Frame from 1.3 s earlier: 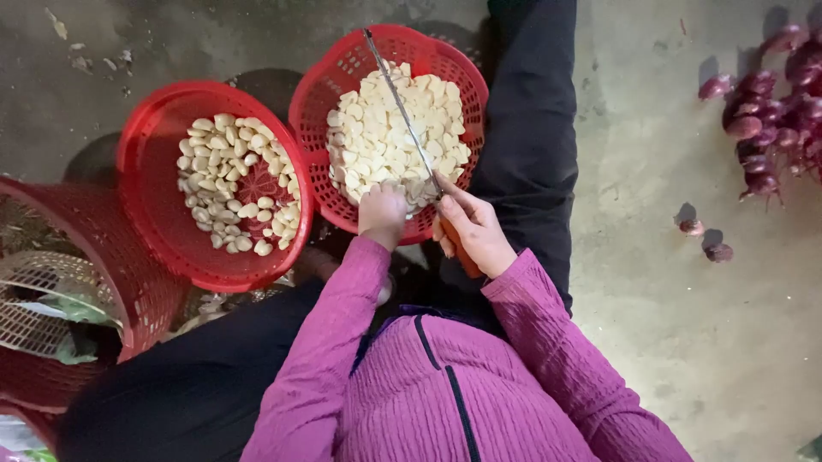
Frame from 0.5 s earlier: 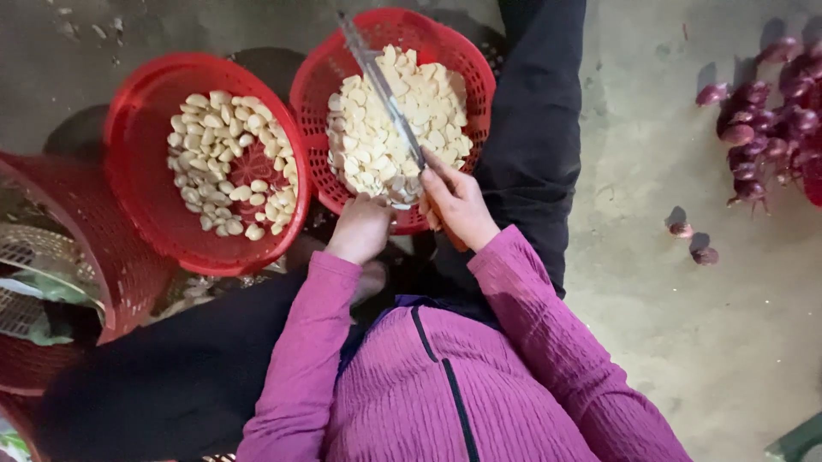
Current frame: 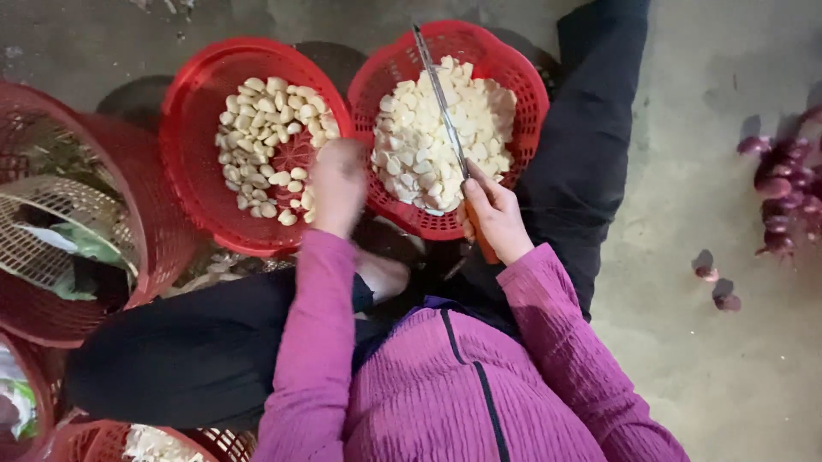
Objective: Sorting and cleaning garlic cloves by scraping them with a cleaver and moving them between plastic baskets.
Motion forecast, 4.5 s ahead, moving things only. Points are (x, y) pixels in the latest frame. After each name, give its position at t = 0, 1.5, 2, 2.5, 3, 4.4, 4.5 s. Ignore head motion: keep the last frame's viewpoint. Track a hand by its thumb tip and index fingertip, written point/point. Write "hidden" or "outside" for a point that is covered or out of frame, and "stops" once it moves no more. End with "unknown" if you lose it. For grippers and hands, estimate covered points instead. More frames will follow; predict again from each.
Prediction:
wide steel slicing knife with orange handle: (446, 115) (407, 122) (398, 137) (397, 141) (395, 140) (419, 124) (419, 126)
left hand: (356, 161)/(363, 150) (398, 150)/(395, 145) (373, 117)/(372, 112) (366, 107)/(356, 92) (368, 117)/(352, 100) (331, 150)/(321, 138) (333, 150)/(320, 144)
right hand: (471, 183)/(466, 161) (446, 187)/(448, 159) (439, 198)/(445, 164) (439, 200)/(446, 165) (437, 200)/(444, 164) (451, 189)/(460, 164) (452, 190)/(460, 166)

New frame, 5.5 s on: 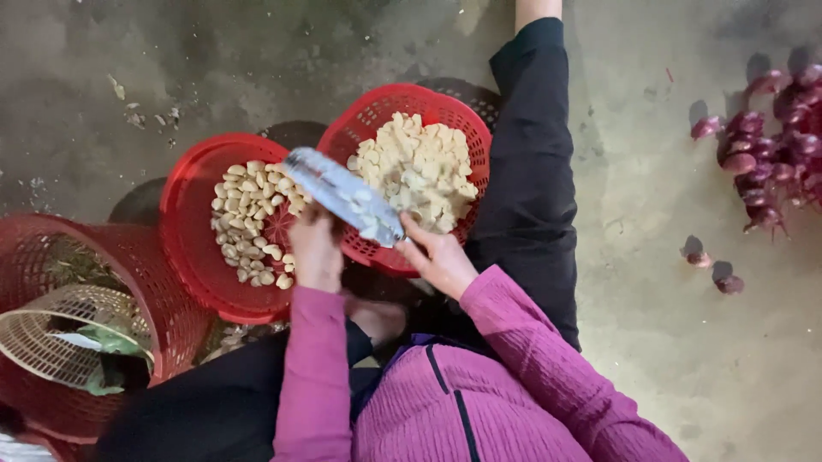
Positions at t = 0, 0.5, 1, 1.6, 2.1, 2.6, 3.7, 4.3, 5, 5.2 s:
wide steel slicing knife with orange handle: (349, 200) (354, 198) (349, 203) (353, 202) (360, 201) (364, 190) (336, 206) (355, 186) (347, 199) (345, 208)
left hand: (335, 206)/(325, 193) (307, 197)/(318, 192) (323, 181)/(302, 169) (328, 189)/(309, 178) (344, 187)/(319, 177) (298, 215)/(292, 207) (317, 207)/(306, 193) (342, 212)/(331, 206) (322, 196)/(309, 188) (312, 183)/(302, 180)
right hand: (401, 250)/(399, 220) (402, 245)/(405, 213) (400, 250)/(403, 217) (401, 247)/(404, 213) (405, 247)/(411, 213) (407, 239)/(412, 210) (393, 253)/(392, 219) (399, 246)/(400, 215) (396, 247)/(400, 213) (396, 253)/(398, 220)

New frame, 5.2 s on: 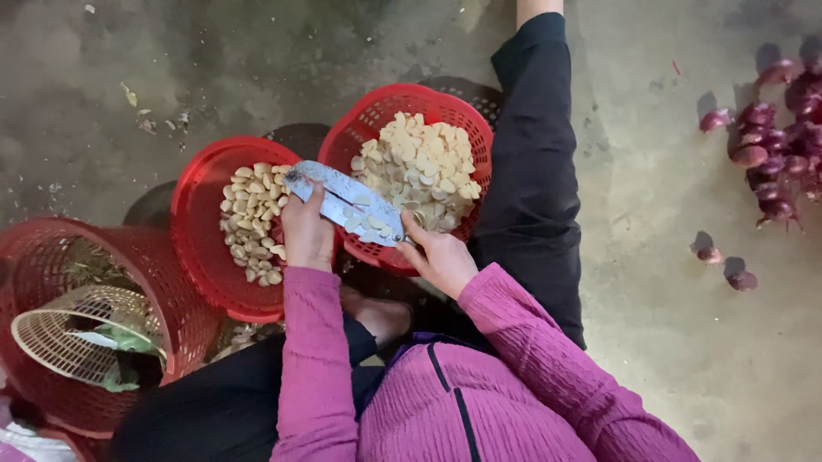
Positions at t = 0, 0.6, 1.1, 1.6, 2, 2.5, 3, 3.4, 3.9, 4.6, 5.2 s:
wide steel slicing knife with orange handle: (351, 205) (355, 205) (378, 183) (370, 188) (348, 206) (356, 193) (356, 200) (356, 204) (355, 208) (383, 177) (357, 206)
left hand: (319, 182)/(309, 179) (331, 191)/(308, 181) (307, 228)/(301, 215) (295, 242)/(285, 246) (335, 205)/(325, 193) (354, 214)/(346, 205) (303, 191)/(329, 175) (321, 197)/(309, 192) (329, 190)/(309, 179) (317, 224)/(322, 212) (308, 220)/(301, 217)
right hand: (402, 250)/(403, 217) (404, 248)/(406, 214) (418, 237)/(424, 212) (412, 239)/(417, 214) (399, 251)/(400, 217) (406, 243)/(408, 210) (404, 247)/(407, 213) (405, 249)/(407, 215) (405, 249)/(407, 216) (419, 235)/(427, 209) (404, 251)/(407, 220)

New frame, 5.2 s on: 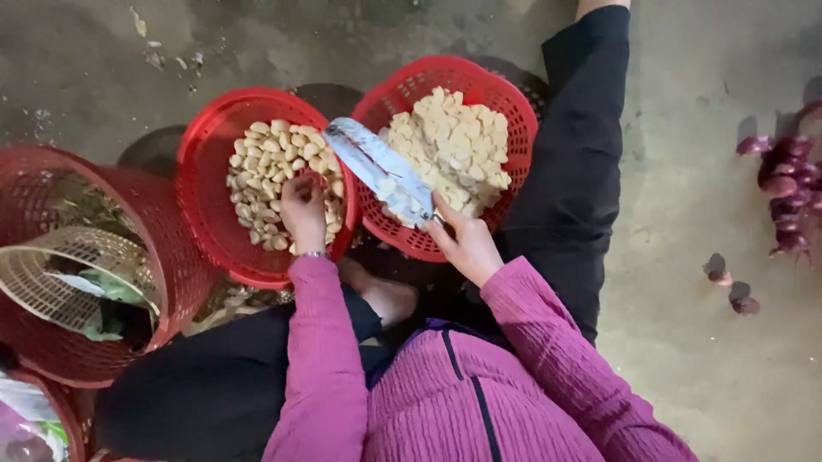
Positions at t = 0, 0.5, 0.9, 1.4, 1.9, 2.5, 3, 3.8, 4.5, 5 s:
wide steel slicing knife with orange handle: (384, 173) (402, 152) (402, 152) (386, 180) (382, 187) (398, 158) (386, 176) (385, 184) (387, 183) (398, 165)
left hand: (317, 183)/(309, 179) (323, 193)/(323, 191) (319, 203)/(301, 199) (358, 186)/(355, 165) (366, 183)/(359, 176) (393, 182)/(388, 176) (372, 169)/(369, 162) (371, 170)/(359, 169) (370, 169)/(353, 164) (322, 187)/(320, 177)
right hand: (427, 228)/(433, 196) (442, 216)/(447, 189) (440, 216)/(447, 188) (434, 225)/(433, 198) (434, 228)/(431, 203) (444, 212)/(441, 188) (432, 223)/(436, 190) (432, 227)/(435, 195) (435, 228)/(438, 195) (441, 221)/(446, 190)

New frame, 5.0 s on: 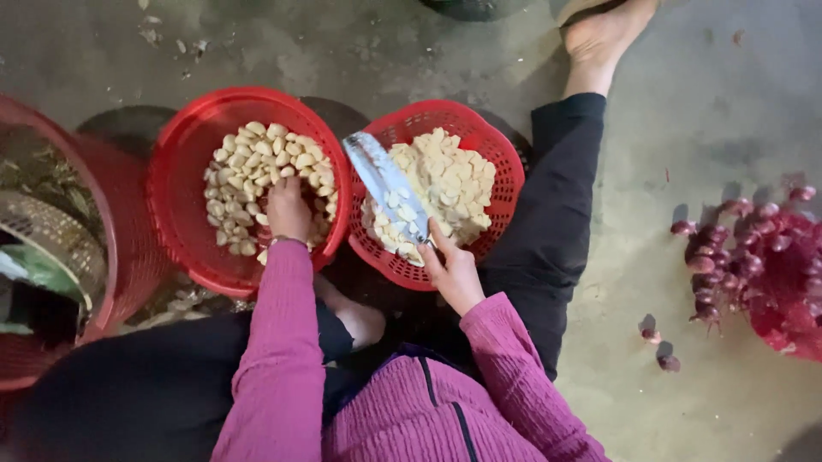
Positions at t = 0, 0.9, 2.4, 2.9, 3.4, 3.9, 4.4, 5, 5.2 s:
wide steel slicing knife with orange handle: (389, 190) (394, 179) (383, 191) (374, 198) (392, 188) (404, 178) (398, 174) (400, 174) (391, 184)
left hand: (297, 194)/(298, 184) (382, 199)/(379, 199) (368, 169)/(357, 161) (361, 173)/(345, 163) (292, 177)/(287, 165) (366, 208)/(369, 200) (249, 201)/(235, 198) (364, 166)/(366, 155) (342, 157)/(341, 147)

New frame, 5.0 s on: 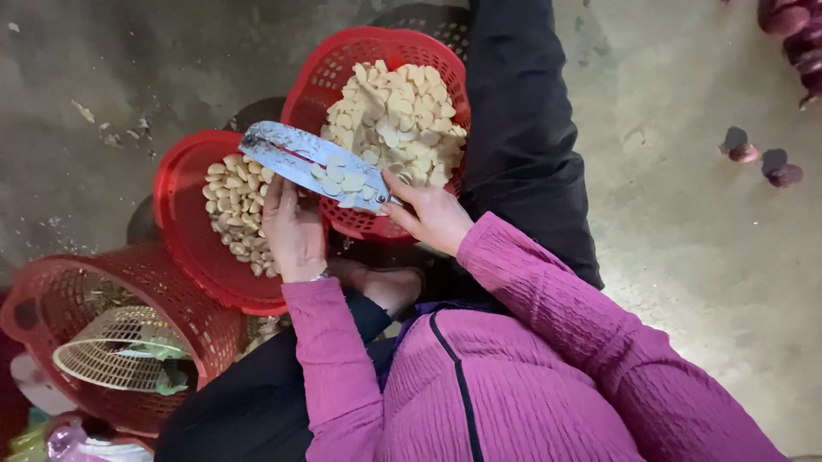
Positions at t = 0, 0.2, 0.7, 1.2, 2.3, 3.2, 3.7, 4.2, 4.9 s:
wide steel slicing knife with orange handle: (321, 168) (317, 186) (322, 175) (316, 174) (324, 174) (328, 130) (329, 139) (335, 138) (329, 137)
red perforated basket of garlic slices: (378, 132) (378, 132) (378, 132) (378, 132) (378, 132) (378, 132) (378, 120) (392, 116) (387, 116)
left hand: (293, 180)/(285, 169) (279, 178)/(272, 171) (283, 190)/(276, 177) (293, 193)/(291, 180) (293, 168)/(278, 166) (356, 243)/(353, 240) (379, 226)/(372, 222) (385, 228)/(380, 222) (394, 229)/(388, 226)
right hand: (389, 210)/(381, 173) (386, 219)/(377, 182) (386, 214)/(380, 178) (385, 216)/(378, 181) (389, 215)/(383, 177) (391, 189)/(390, 157) (392, 195)/(391, 163) (397, 194)/(400, 164) (390, 190)/(392, 160)

